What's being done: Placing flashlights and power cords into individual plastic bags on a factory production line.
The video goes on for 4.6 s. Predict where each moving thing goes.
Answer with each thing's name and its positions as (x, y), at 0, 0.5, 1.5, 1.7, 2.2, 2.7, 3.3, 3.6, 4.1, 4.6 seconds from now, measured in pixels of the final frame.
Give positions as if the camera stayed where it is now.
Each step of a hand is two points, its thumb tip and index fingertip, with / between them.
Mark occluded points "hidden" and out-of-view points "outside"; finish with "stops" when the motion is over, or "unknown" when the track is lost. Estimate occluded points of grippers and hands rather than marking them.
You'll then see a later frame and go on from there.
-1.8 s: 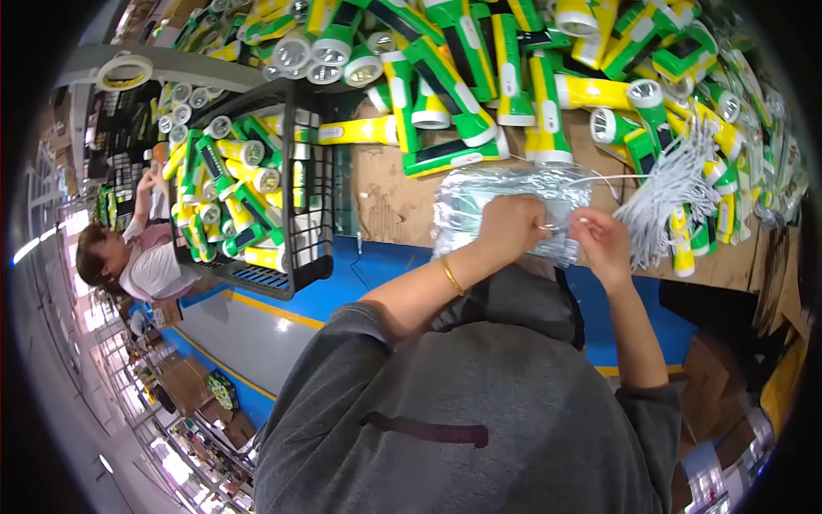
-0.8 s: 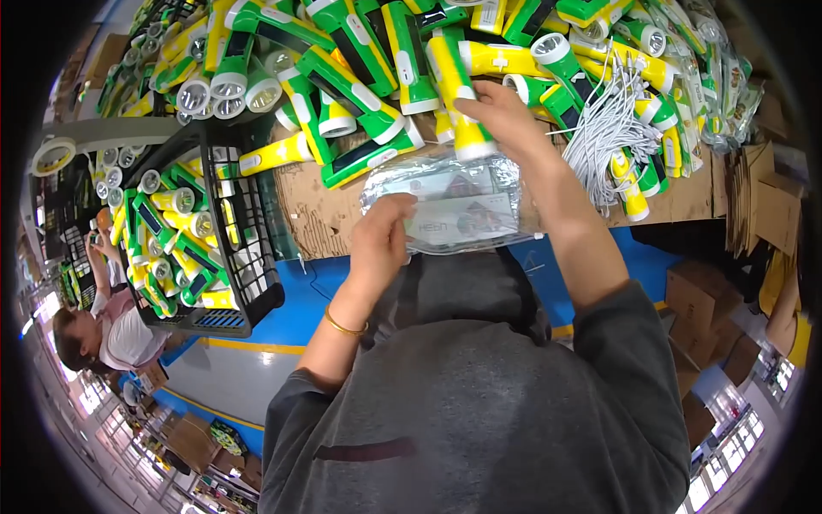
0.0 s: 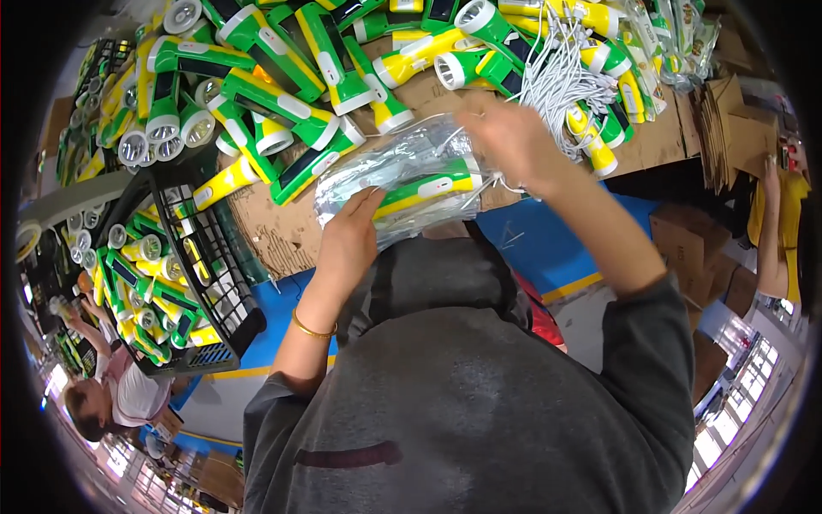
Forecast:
clear plastic bag: (430, 199) (428, 198) (409, 176) (416, 167) hidden hidden hidden hidden hidden hidden
clear plastic bag: hidden hidden hidden hidden (411, 176) (401, 196) (402, 195) (419, 190) (416, 192) (402, 189)
white power cord: (452, 113) (426, 103) hidden hidden hidden hidden hidden hidden hidden hidden
left hand: (369, 219)/(385, 189) (379, 214)/(381, 183) (400, 192)/(400, 169) (426, 186)/(423, 176) (386, 225)/(382, 203) (391, 221)/(396, 206) (398, 204)/(395, 199) (417, 198)/(416, 188) (421, 179)/(427, 168) (357, 217)/(353, 213)
right hand: (483, 140)/(472, 127) (417, 68)/(404, 68) (426, 178)/(424, 168) (435, 186)/(427, 175) (664, 4)/outside (429, 212)/(423, 203) (435, 197)/(424, 191) (476, 170)/(465, 160) (456, 172)/(448, 161) (372, 106)/(383, 80)

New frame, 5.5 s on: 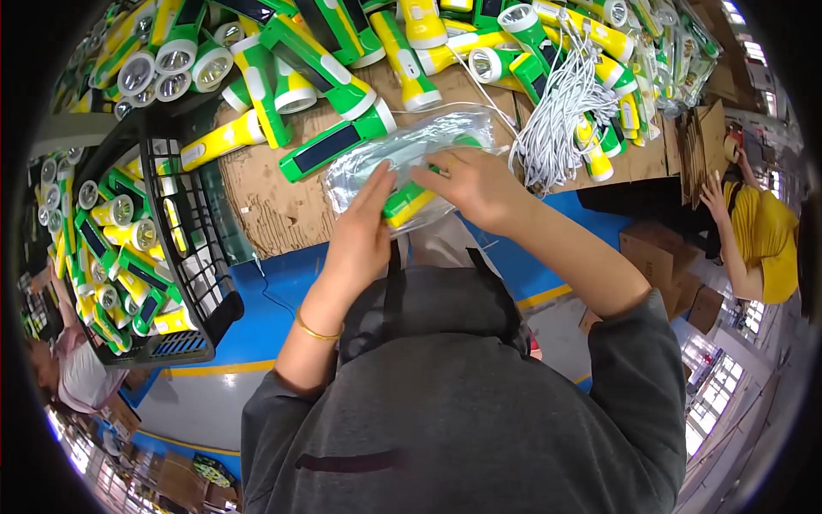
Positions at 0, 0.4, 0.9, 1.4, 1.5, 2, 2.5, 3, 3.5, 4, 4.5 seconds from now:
green and yellow flashlight: (421, 193) (438, 181) (416, 182) (457, 173) (454, 165) (446, 156) (603, 22) hidden hidden hidden hidden
clear plastic bag: (430, 190) (438, 188) (417, 192) (451, 182) (450, 176) (449, 162) (615, 27) hidden hidden hidden hidden
clear plastic bag: hidden hidden hidden hidden hidden hidden (452, 160) (418, 174) (412, 179) (439, 167) (430, 178)
white power cord: (478, 85) (474, 75) (421, 89) (475, 192) hidden hidden hidden hidden hidden hidden hidden
left hand: (381, 224)/(398, 171) (392, 198)/(402, 165) (402, 194)/(394, 154) (415, 194)/(427, 154) (403, 190)/(424, 154) (422, 168)/(423, 146) (404, 155)/(394, 147) (406, 218)/(408, 194) (375, 197)/(380, 188) (416, 182)/(416, 171) (459, 185)/(457, 180)
right hand: (444, 193)/(419, 174) (485, 97)/(494, 92) (428, 152)/(416, 128) (513, 199)/(506, 198) (509, 180)/(499, 172) (489, 149)/(484, 143) (691, 53)/(692, 56) (445, 195)/(440, 186) (446, 183)/(438, 174) (504, 161)/(497, 148) (476, 175)/(468, 164)

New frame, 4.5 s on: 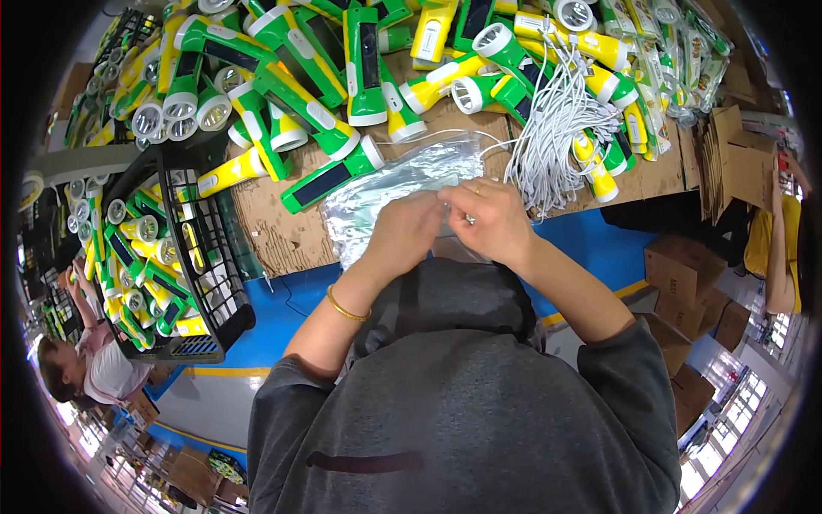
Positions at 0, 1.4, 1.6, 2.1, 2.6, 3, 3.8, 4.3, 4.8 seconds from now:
green solar flashlight: (331, 175) (453, 198) (441, 203) (443, 207) (438, 202) (430, 209) (369, 212) hidden hidden
clear plastic bag: (411, 209) (434, 207) (434, 215) (445, 216) (437, 212) (427, 219) (386, 211) hidden hidden
white power cord: hidden hidden hidden (544, 62) (406, 100) (445, 230) hidden hidden hidden
left hand: (443, 214)/(442, 208) (395, 237)/(414, 191) (382, 230)/(403, 190) (383, 223)/(391, 195) (393, 221)/(395, 186) (385, 231)/(392, 195) (444, 191)/(439, 176) (419, 238)/(414, 211) (412, 218)/(409, 219)
right hand: (457, 204)/(446, 194) (454, 225)/(428, 208) (445, 222)/(435, 213) (513, 20)/(494, 16) (452, 23)/(427, 34) (466, 229)/(467, 225) (457, 178)/(453, 178) (649, 59)/(640, 49) (441, 214)/(436, 205)

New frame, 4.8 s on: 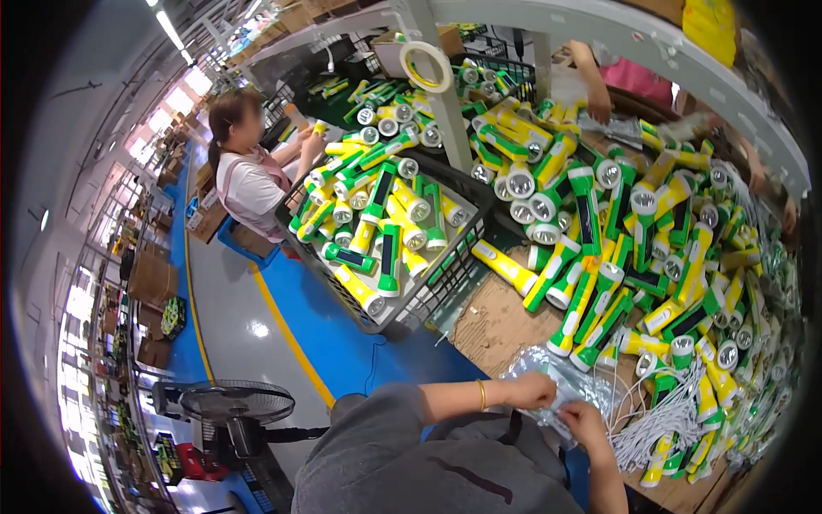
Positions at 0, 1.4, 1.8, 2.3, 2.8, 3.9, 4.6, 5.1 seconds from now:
green solar flashlight: (604, 328) (604, 328) (604, 328) (604, 328) (598, 326) (558, 423) (564, 412) (557, 404)
clear plastic bag: (560, 392) (568, 398) (571, 404) (573, 405) (558, 420) (552, 400) (564, 417) (555, 410)
white power cord: hidden hidden hidden (638, 387) (638, 387) (638, 387) (642, 387) (571, 400)
left hand: (544, 403)/(542, 402) (581, 421)/(591, 418) (571, 421)/(575, 420) (554, 400)/(558, 393) (535, 386)/(537, 383) (526, 373)/(549, 368) (534, 392)/(557, 383) (539, 398)/(556, 380)
right hand: (560, 417)/(562, 410) (590, 420)/(594, 412) (586, 420)/(587, 414) (594, 432)/(597, 427) (592, 323)/(629, 308) (562, 434)/(570, 414) (621, 389)/(628, 393) (564, 413)/(563, 416)

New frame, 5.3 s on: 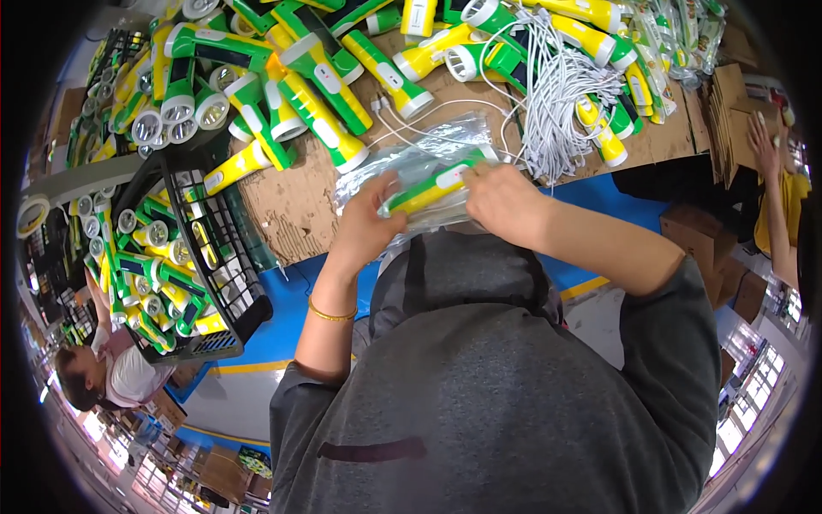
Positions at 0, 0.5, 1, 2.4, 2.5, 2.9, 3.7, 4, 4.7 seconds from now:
green solar flashlight: (437, 184) (419, 175) outside hidden hidden hidden hidden hidden hidden
green and yellow flashlight: (327, 84) (327, 84) (327, 84) (327, 84) (327, 84) (327, 77) (447, 185) (438, 193) (432, 195)
clear plastic bag: (434, 194) (427, 180) outside hidden hidden hidden hidden hidden hidden
clear plastic bag: hidden hidden (437, 177) (430, 182) (427, 185) (429, 197) (436, 193) (440, 204) (429, 204)
white power cord: (417, 130) (417, 130) (417, 130) (417, 130) (417, 130) (417, 130) (417, 130) (421, 124) (414, 178)
left hand: (399, 213)/(395, 177) (391, 181)/(387, 157) (379, 187)/(373, 176) (447, 180)/(451, 166) (424, 185)/(428, 174) (376, 209)/(373, 198) (398, 227)/(409, 184) (377, 231)/(388, 198) (390, 219)/(388, 180)
right hand: (482, 208)/(477, 201) (461, 158)/(459, 149) (671, 6)/(671, 5) (462, 172)/(454, 161) (472, 171)/(464, 161) (349, 106)/(363, 85) (457, 192)/(433, 173) (436, 137)/(442, 135) (447, 196)/(450, 199)

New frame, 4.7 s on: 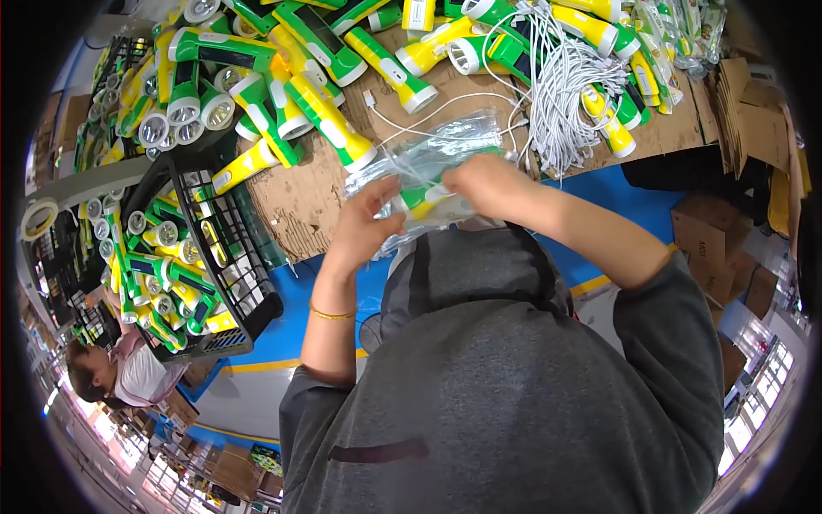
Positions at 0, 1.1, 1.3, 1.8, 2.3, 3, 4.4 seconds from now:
green and yellow flashlight: (437, 190) (510, 45) hidden hidden hidden hidden hidden
yellow and green flashlight: (390, 69) (390, 69) (390, 69) (390, 69) (390, 69) (390, 69) (445, 200)
clear plastic bag: (434, 199) (528, 40) hidden hidden hidden hidden hidden
clear plastic bag: hidden (434, 180) (434, 180) (428, 181) (426, 182) (432, 196) (425, 204)
left hand: (396, 215)/(393, 177) (384, 172)/(379, 167) (416, 213)/(415, 203) (425, 209)/(422, 201) (456, 192)/(457, 170) (377, 213)/(373, 205) (369, 213)/(375, 189)
right hand: (453, 191)/(456, 194) (622, 16)/(610, 12) outside (442, 199)/(440, 193) (488, 174)/(476, 162) (439, 126)/(447, 108) (402, 138)/(405, 138)

